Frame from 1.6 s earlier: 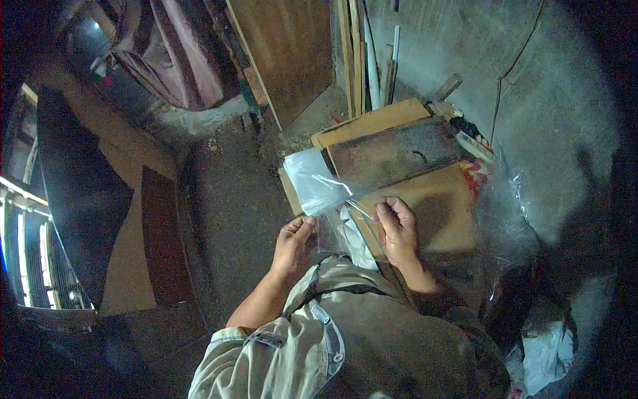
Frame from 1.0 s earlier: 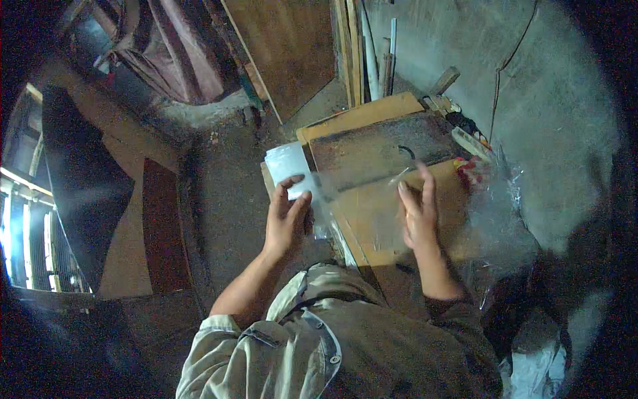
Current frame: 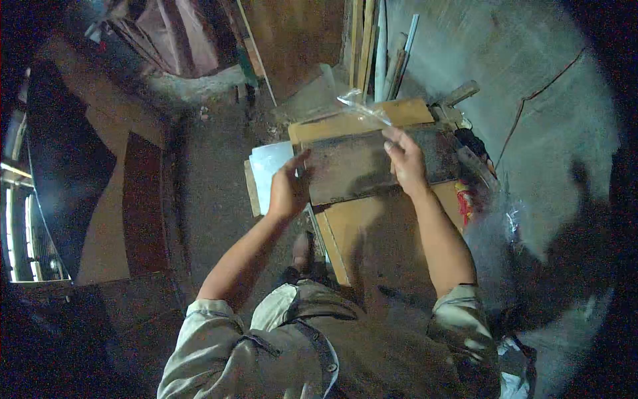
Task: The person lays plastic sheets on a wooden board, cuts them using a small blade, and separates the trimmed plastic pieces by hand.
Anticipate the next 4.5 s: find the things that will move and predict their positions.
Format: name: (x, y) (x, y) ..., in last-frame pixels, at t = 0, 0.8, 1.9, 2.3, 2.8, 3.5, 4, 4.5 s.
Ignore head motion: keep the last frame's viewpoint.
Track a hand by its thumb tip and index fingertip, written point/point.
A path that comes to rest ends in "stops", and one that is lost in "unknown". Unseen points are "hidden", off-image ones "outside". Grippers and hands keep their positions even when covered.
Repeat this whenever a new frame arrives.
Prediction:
clear plastic sheet: (341, 138) (341, 158) (342, 161) stops
small clear plastic piece: hidden hidden hidden hidden hidden (368, 232) (373, 236) (382, 255)
left hand: (311, 171)/(309, 157) (335, 197)/(329, 166) (329, 201)/(332, 175) (326, 194)/(329, 169) (331, 204)/(332, 176) (337, 256)/(339, 230) (328, 284)/(339, 260) (359, 267)/(358, 252)
right hand: (388, 144)/(389, 129) (358, 180)/(362, 156) (360, 176)/(364, 155) (363, 183)/(368, 162) (363, 187)/(369, 166) (378, 228)/(386, 220) (378, 244)/(384, 242) (392, 249)/(398, 244)

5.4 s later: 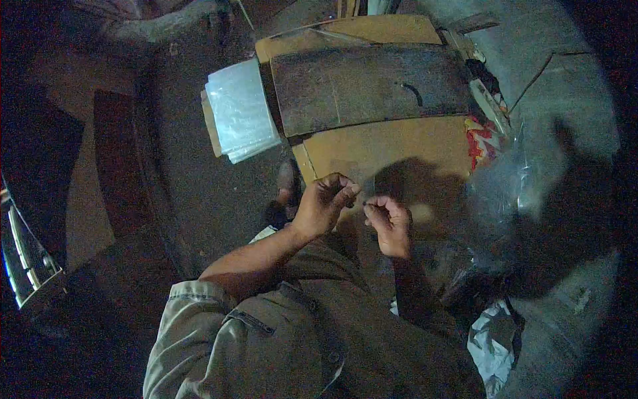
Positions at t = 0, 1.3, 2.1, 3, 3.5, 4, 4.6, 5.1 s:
small curved black blade: (414, 92) (414, 92) (416, 92) (352, 116) (375, 106) (411, 97) stops
small clear plastic piece: (363, 195) (348, 136) hidden hidden hidden hidden hidden hidden
left hand: (356, 190)/(355, 193) (361, 167)/(344, 128) (360, 167)/(345, 127) (360, 164)/(345, 124) (361, 165)/(344, 123) (348, 175)/(340, 147) (328, 196)/(315, 175) (312, 177)/(310, 156)
right hand: (367, 208)/(367, 203) (354, 152)/(355, 141) (411, 92)/(421, 88) (362, 120)/(363, 114) (379, 111)/(383, 108) (402, 117)/(412, 113) (345, 132)/(353, 128) (339, 118)/(345, 121)

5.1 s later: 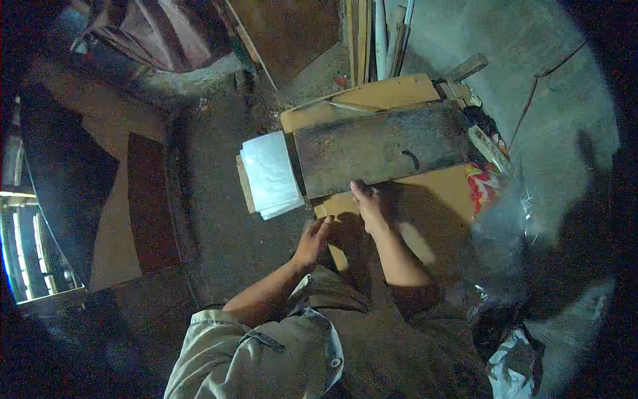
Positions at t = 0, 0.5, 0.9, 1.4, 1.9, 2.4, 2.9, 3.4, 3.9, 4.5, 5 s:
clear plastic sheet: (341, 157) (347, 176) (334, 207) (327, 255) (323, 266) (330, 260) (339, 258) (341, 266) (351, 260) (323, 269) (326, 152)
left hand: (331, 232)/(329, 215) (318, 205)/(338, 205) (292, 227)/(327, 227) (260, 256)/(314, 248) (271, 274)/(318, 257) (273, 282)/(320, 255) (284, 287)/(329, 262) (286, 278)/(332, 269) (312, 296)/(328, 294) (259, 294)/(266, 283) (296, 187)/(289, 164)
right hand: (351, 182)/(358, 183) (353, 219)/(355, 222) (379, 235)/(372, 235) (408, 270)/(396, 256) (365, 292)/(367, 282) (380, 305)/(391, 280) (369, 296)/(372, 292) (372, 291)/(373, 287) (434, 268)/(448, 241) (383, 286)/(375, 275) (364, 161)/(367, 162)

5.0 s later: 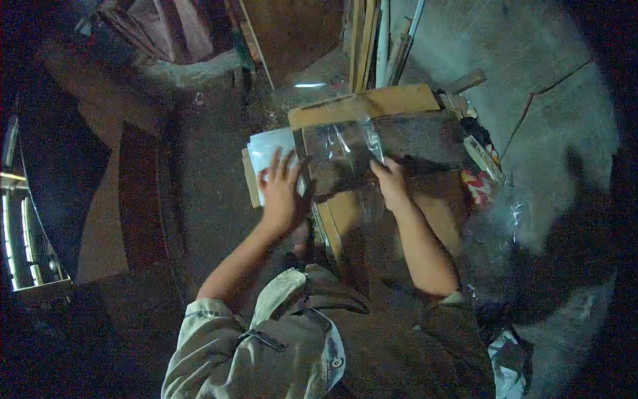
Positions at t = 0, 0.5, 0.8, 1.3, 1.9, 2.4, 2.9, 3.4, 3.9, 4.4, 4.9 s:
clear plastic sheet: (336, 150) (340, 162) stops
small clear plastic piece: hidden hidden hidden hidden hidden (370, 232) (382, 228) (378, 245) (371, 236) (355, 217) (355, 204)
left hand: (307, 181)/(302, 158) (330, 188)/(327, 156) (334, 200)/(331, 169) unknown
right hand: (371, 161)/(373, 162) (359, 179)/(366, 154) (353, 162)/(365, 140) (363, 169)/(365, 148) (366, 175)/(368, 155) (383, 233)/(391, 225) (392, 240)/(395, 239) (382, 252)/(393, 234) (372, 251)/(370, 249) (369, 223)/(367, 225) (362, 201)/(361, 202)

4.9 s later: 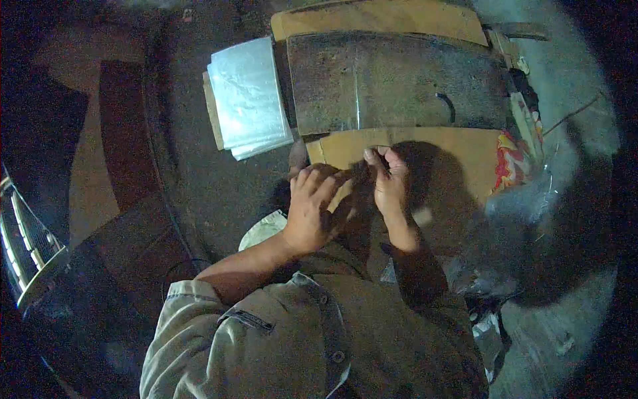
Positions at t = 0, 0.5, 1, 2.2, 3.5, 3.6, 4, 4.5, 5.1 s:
clear plastic sheet: (344, 85) (344, 85) (344, 85) (344, 85) (344, 85) (344, 85) (344, 85) (348, 93) (368, 190)
small curved black blade: (449, 104) (449, 104) (449, 104) (450, 101) (424, 100) (440, 98) (444, 106) stops
small clear plastic piece: (357, 158) (363, 138) hidden hidden hidden hidden hidden hidden hidden
left hand: (346, 202)/(346, 174) (380, 183)/(362, 134) (381, 178)/(363, 131) (382, 177)/(367, 131) (382, 179)/(367, 132) (384, 177)/(364, 128) (375, 197)/(364, 151) (342, 222)/(333, 186) (321, 262)/(337, 253)
right hand: (368, 152)/(367, 152) (372, 154)/(378, 147) (387, 144)/(390, 119) (449, 102)/(455, 99) (425, 107)/(429, 102) (440, 104)/(443, 100) (413, 137)/(417, 130) (359, 140)/(360, 141) (368, 261)/(363, 245)

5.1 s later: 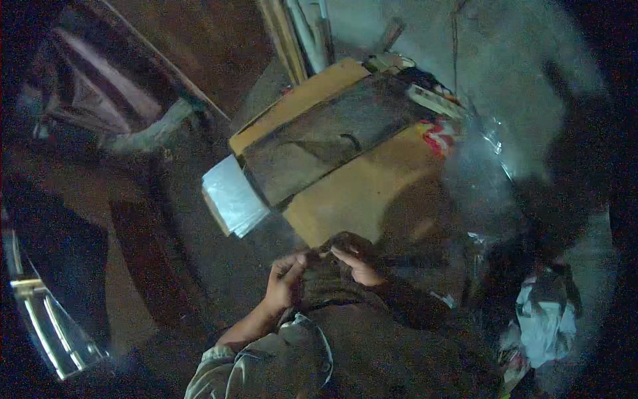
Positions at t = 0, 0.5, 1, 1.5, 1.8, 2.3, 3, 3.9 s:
clear plastic sheet: (304, 204) (493, 193) (491, 199) (481, 189) stops
clear plastic sheet: hidden (440, 315) (440, 315) (440, 315) (429, 301) (399, 264) (275, 291) (229, 287)
left hand: (297, 257)/(310, 253) (343, 293)/(348, 279) (346, 278)/(348, 266) (312, 286)/(318, 269) (309, 284)/(315, 271) (293, 272)/(303, 260) (247, 301)/(249, 269) (209, 291)/(205, 295)
right hand: (334, 251)/(329, 245) (514, 205)/(505, 203) (509, 221)/(510, 218) (458, 269)/(464, 262) (424, 275)/(425, 270) (425, 267)/(431, 258) (281, 280)/(278, 266) (220, 298)/(220, 269)

